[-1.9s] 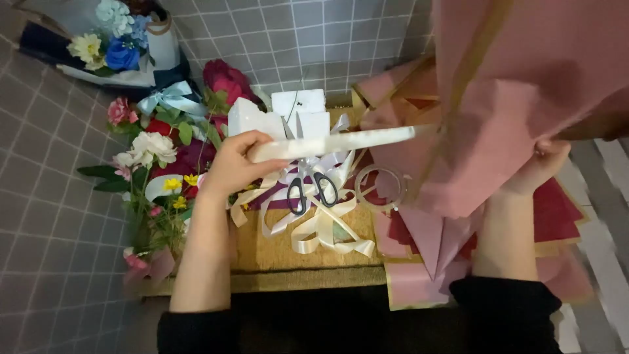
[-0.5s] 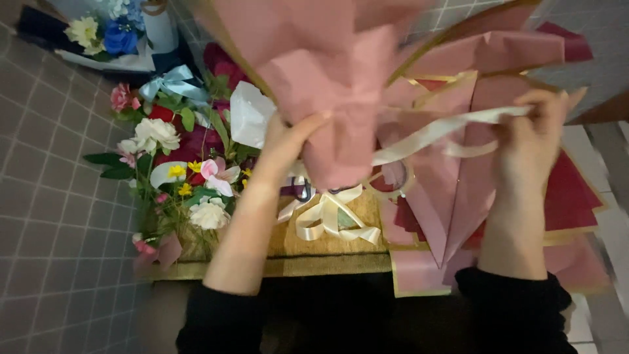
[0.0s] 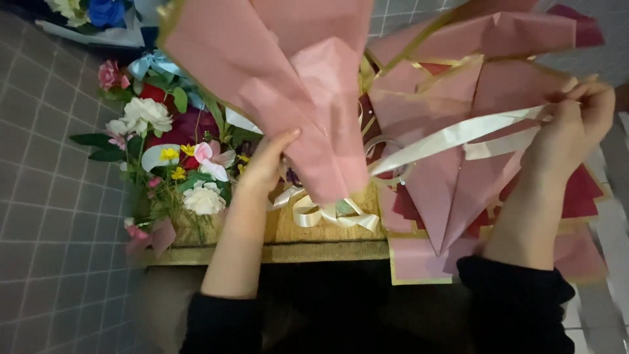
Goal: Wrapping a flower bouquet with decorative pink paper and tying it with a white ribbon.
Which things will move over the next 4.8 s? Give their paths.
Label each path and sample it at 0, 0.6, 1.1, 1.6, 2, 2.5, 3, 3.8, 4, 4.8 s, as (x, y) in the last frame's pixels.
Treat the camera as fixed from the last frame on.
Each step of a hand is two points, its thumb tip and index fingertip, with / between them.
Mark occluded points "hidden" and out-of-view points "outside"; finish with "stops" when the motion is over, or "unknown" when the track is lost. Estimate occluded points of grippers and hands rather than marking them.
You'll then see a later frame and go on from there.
bouquet wrapped in pink paper: (290, 69) (369, 95) (409, 73) (446, 73) (437, 94) (437, 92) (333, 99) (322, 110) (318, 110) (314, 115)
white satin ribbon: (452, 136) (432, 154) (310, 157) (323, 177) (314, 165) (325, 177) (281, 192) (279, 196) (272, 181) (284, 192)
left hand: (298, 131)/(306, 133) (345, 165)/(340, 143) (290, 167)/(283, 149) (279, 173)/(284, 192) (261, 163)/(271, 177) (253, 171)/(240, 193) (251, 178)/(258, 182) (255, 191)/(259, 182) (250, 196)/(246, 178) (284, 211)/(275, 190)
right hand: (561, 112)/(569, 107) (379, 196)/(371, 164) (412, 139)/(413, 119) (470, 121)/(455, 103) (470, 141)/(466, 119) (489, 130)/(477, 108) (371, 177)/(358, 161) (352, 176)/(346, 163) (347, 181)/(343, 161) (343, 194)/(370, 156)

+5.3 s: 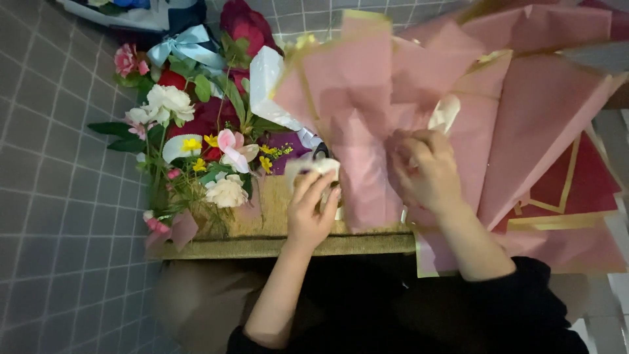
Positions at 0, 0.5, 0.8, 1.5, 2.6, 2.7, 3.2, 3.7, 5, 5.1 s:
bouquet wrapped in pink paper: (366, 110) (366, 110) (366, 110) (366, 110) (366, 110) (366, 110) (367, 88) (363, 62) (387, 56) (390, 62)
white satin ribbon: (322, 168) (352, 152) (357, 168) (350, 166) (353, 143) (353, 145) (341, 166) (344, 160) (305, 129) (322, 131)
left hand: (336, 190)/(333, 174) (359, 185)/(344, 154) (368, 199)/(353, 199) (365, 174)/(364, 168) (341, 151)/(358, 145) (330, 147)/(341, 137) (349, 165)/(333, 138) (349, 152)/(334, 113) (300, 126)/(307, 141) (311, 139)/(311, 149)
right hand: (393, 153)/(399, 141) (384, 159)/(385, 142) (356, 172)/(380, 137) (355, 165)/(356, 144) (366, 177)/(360, 159) (394, 174)/(405, 151) (379, 157)/(389, 162) (378, 141)/(409, 122) (387, 117)/(395, 129) (390, 115)/(402, 124)

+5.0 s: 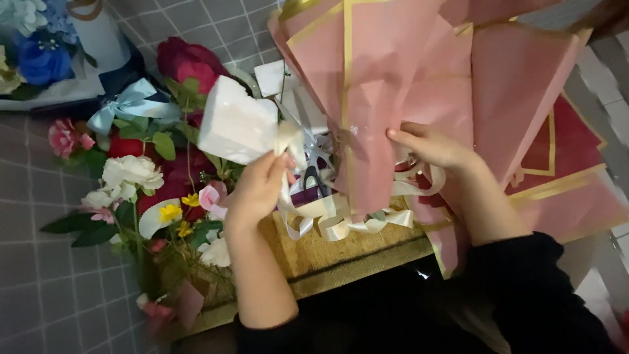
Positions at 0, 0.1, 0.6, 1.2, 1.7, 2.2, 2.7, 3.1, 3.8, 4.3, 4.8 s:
bouquet wrapped in pink paper: (369, 79) (369, 79) (378, 78) (365, 85) (354, 101) (365, 97) (341, 97) stops
white satin ribbon: (290, 162) (308, 159) (310, 171) (310, 154) (309, 163) (320, 181) (327, 170) (335, 175) (321, 163) (347, 133) (336, 173)
left hand: (284, 161)/(294, 174) (299, 171)/(300, 179) (316, 208)/(303, 197) (305, 158)/(302, 170) (309, 165)/(304, 174) (323, 195)/(319, 202) (341, 187)/(336, 187) (323, 175)/(310, 196) (345, 170)/(356, 166) (345, 169)/(336, 143) (351, 156)/(348, 146)
right hand: (375, 132)/(381, 136) (375, 127)/(385, 127) (394, 120)/(392, 128) (390, 128)/(397, 122) (373, 152)/(398, 134) (380, 145)/(403, 128) (391, 137)/(413, 118) (372, 170)/(379, 142) (337, 174)/(325, 161) (352, 160)/(348, 127) (370, 153)/(345, 146)

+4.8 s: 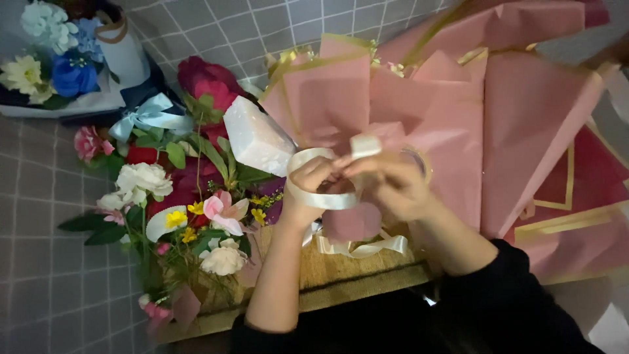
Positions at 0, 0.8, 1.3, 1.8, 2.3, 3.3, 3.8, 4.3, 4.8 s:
white satin ribbon: (334, 192) (350, 159) (332, 174) (317, 197) (336, 174) (337, 164) (359, 163) (373, 164) (350, 165)
left hand: (352, 175)/(349, 164) (367, 176)/(354, 169) (352, 185)/(348, 179) (354, 182)/(348, 182) (351, 178)/(348, 193) (350, 166)/(353, 182) (337, 164)/(341, 173) (343, 167)/(343, 182) (343, 165)/(338, 180)
right hand: (367, 175)/(342, 166) (382, 149)/(401, 120) (314, 229)/(279, 232) (321, 185)/(304, 159) (351, 186)/(352, 164) (359, 163)/(349, 163) (424, 128)/(405, 145) (494, 78)/(465, 80) (358, 183)/(383, 125)

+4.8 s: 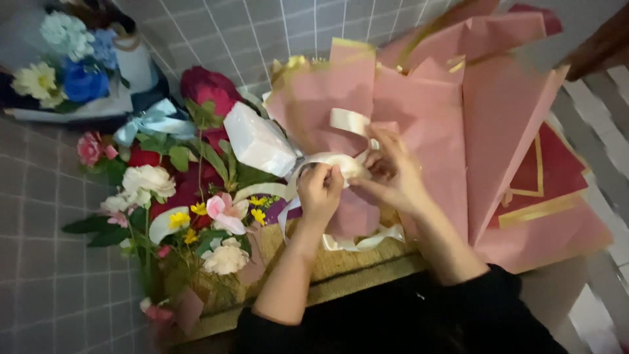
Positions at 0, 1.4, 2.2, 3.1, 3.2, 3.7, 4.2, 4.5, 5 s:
white satin ribbon: (344, 165) (364, 155) (355, 168) (354, 167) (356, 167) (339, 158) (340, 160) (342, 169) (353, 163)
left hand: (337, 166)/(332, 180) (350, 182)/(358, 183) (350, 167)/(347, 175) (357, 171)/(358, 175) (360, 171)/(359, 172) (333, 164)/(330, 172) (334, 162)/(330, 160) (329, 162)/(326, 158) (330, 165)/(326, 160)
right hand: (352, 181)/(373, 127) (399, 139)/(421, 120) (415, 115)/(432, 96) (361, 182)/(364, 180) (360, 183)/(368, 169) (329, 163)/(336, 148) (343, 162)/(348, 160) (348, 173)/(351, 170) (400, 161)/(395, 156)

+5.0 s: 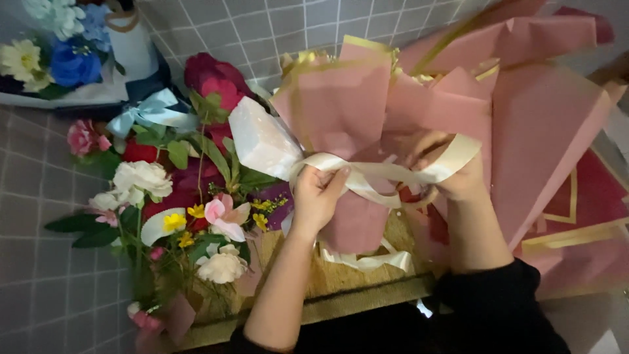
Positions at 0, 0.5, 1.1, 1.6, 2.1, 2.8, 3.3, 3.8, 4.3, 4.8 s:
white satin ribbon: (369, 172) (356, 185) (358, 179) (364, 179) (360, 181) (375, 181) (373, 197) (373, 199) (368, 201) (360, 203)
left hand: (342, 172)/(338, 166) (345, 169)/(347, 171) (351, 170)/(354, 166) (361, 181)/(362, 181) (356, 179)/(361, 178) (356, 186)/(362, 182) (335, 198)/(341, 191) (307, 200)/(305, 191) (311, 191)/(299, 168) (302, 182)/(270, 152)
right hand: (423, 176)/(417, 169) (413, 160)/(409, 146) (364, 214)/(359, 160) (379, 174)/(377, 168) (378, 171)/(365, 153) (416, 151)/(449, 130) (443, 200)/(447, 181) (448, 188)/(454, 187) (496, 121)/(534, 134) (401, 205)/(415, 204)

